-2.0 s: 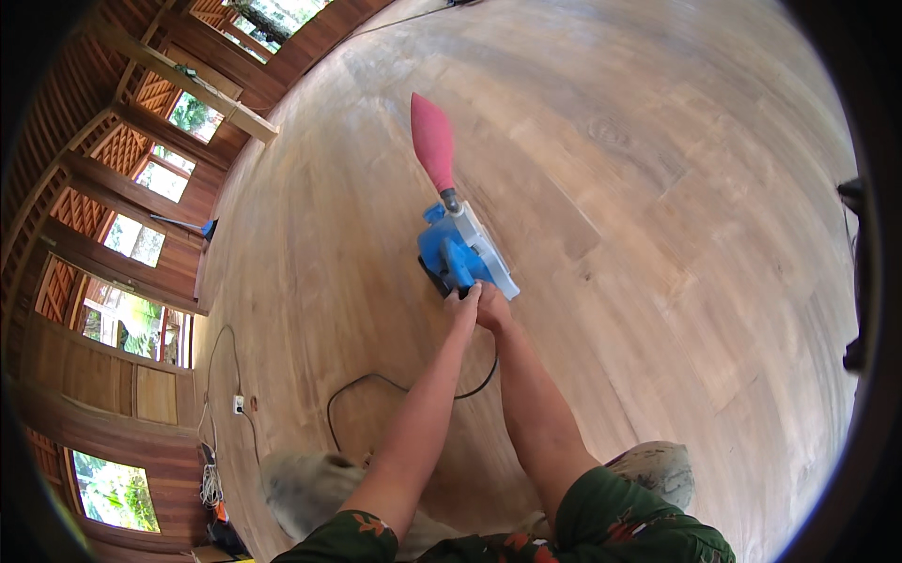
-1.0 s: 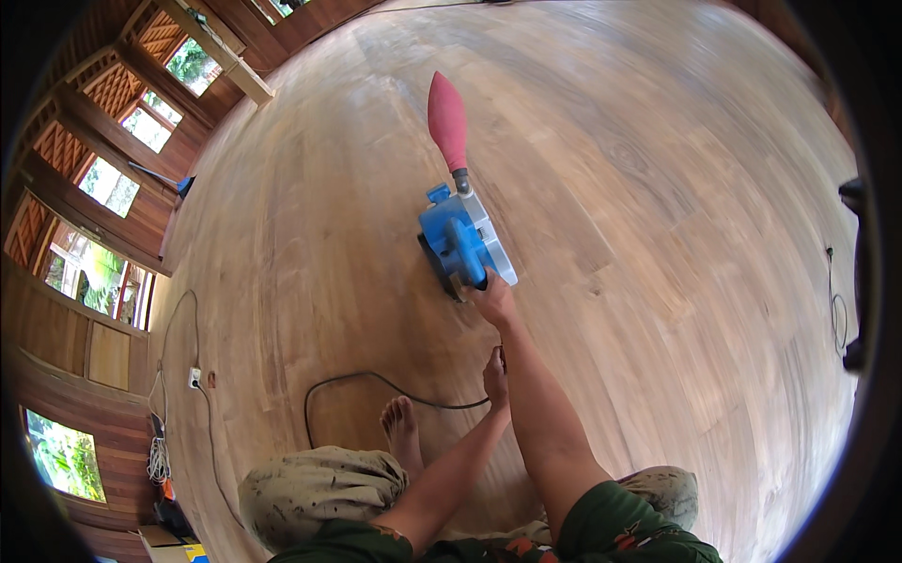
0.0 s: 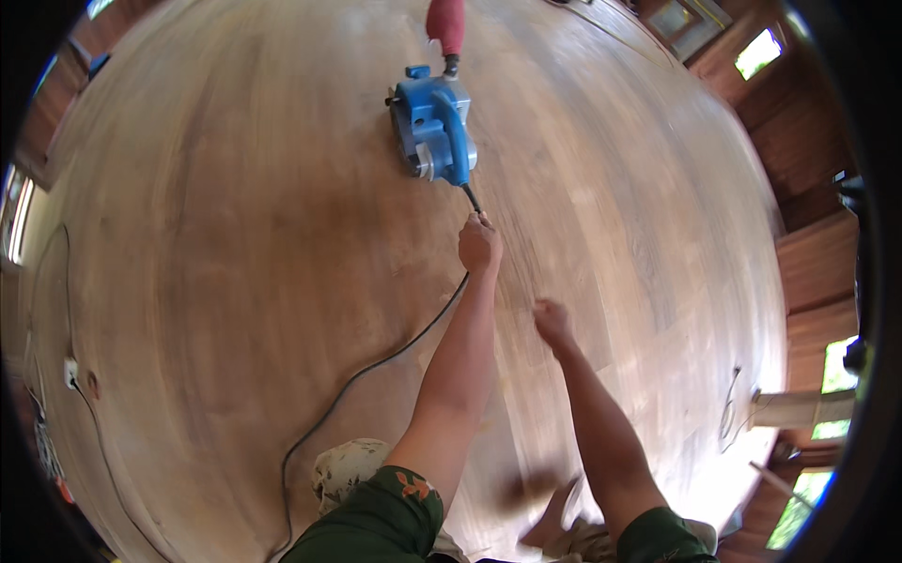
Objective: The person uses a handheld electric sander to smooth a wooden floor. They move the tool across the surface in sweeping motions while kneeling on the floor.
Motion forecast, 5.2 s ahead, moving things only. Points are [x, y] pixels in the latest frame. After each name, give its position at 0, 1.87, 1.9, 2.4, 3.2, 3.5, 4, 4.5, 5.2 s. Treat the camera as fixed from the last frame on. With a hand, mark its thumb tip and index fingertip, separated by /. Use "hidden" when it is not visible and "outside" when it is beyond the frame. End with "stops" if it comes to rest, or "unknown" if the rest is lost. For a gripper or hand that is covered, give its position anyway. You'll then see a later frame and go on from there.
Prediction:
blue belt sander with red dust bag: [433, 127] [407, 102] [408, 101] [425, 121] [498, 230] [499, 233] [466, 105] [489, 117] [527, 217]
black power cord: [359, 373] [435, 310] [433, 311] [427, 377] [443, 459] [463, 456] [507, 348] [483, 486] [437, 550]
left hand: [483, 213]/[483, 223] [456, 243]/[456, 247] [454, 243]/[454, 247] [476, 302]/[477, 304] [503, 476]/[503, 475] [536, 440]/[530, 439] [518, 316]/[524, 324] [478, 517]/[470, 524] outside
right hand: [534, 301]/[536, 294] [406, 117]/[418, 117] [404, 118]/[416, 119] [423, 149]/[435, 151] [489, 273]/[491, 281] [487, 275]/[491, 281] [457, 127]/[461, 131] [489, 138]/[492, 144] [533, 247]/[539, 253]

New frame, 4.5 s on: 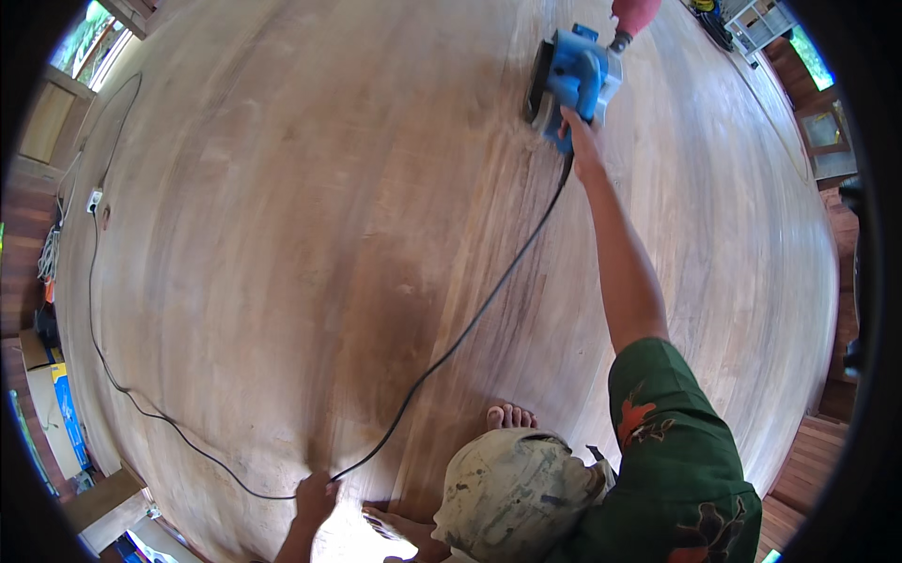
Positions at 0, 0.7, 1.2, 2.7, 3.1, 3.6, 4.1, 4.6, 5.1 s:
blue belt sander with red dust bag: [574, 86] [549, 225] [565, 134] [541, 286] [568, 147] [585, 170] [557, 300] [582, 131] [558, 118]
black power cord: [359, 462] [311, 483] [351, 489] [261, 452] [292, 464] [297, 473] [258, 461] [343, 502] [308, 482]
left hand: [340, 484]/[330, 484] [303, 553]/[301, 560] [325, 546]/[329, 553] [290, 514]/[298, 523] [296, 521]/[301, 528] [306, 533]/[310, 539] [292, 511]/[299, 520] [312, 539]/[316, 542] [289, 525]/[299, 533]
right hand: [563, 109]/[564, 119] [537, 265]/[541, 276] [563, 157]/[566, 170] [521, 343]/[525, 355] [559, 166]/[565, 183] [574, 196]/[578, 212] [525, 357]/[533, 366] [559, 140]/[565, 153] [532, 124]/[541, 136]

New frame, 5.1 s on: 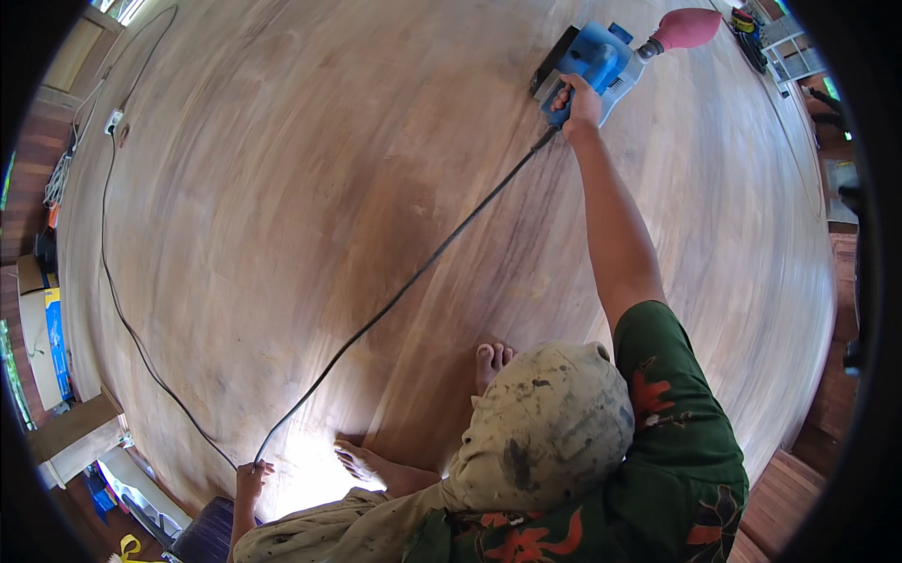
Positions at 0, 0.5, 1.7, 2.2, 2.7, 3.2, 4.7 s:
blue belt sander with red dust bag: [589, 73] [581, 71] [561, 81] [520, 116] [480, 162] [475, 160] [433, 295]
black power cord: [289, 415] [292, 421] [305, 438] [280, 431] [257, 429] [228, 419] [228, 419]
left hand: [263, 460]/[272, 470] [268, 462]/[276, 473] [277, 484]/[286, 497] [280, 489]/[286, 499] [275, 473]/[272, 471] [338, 326]/[329, 294] [424, 396]/[410, 387]
right hand: [563, 75]/[570, 88] [554, 75]/[558, 86] [529, 95]/[536, 115] [492, 149]/[500, 162] [448, 206]/[459, 219] [421, 272]/[431, 259] [554, 346]/[533, 329]

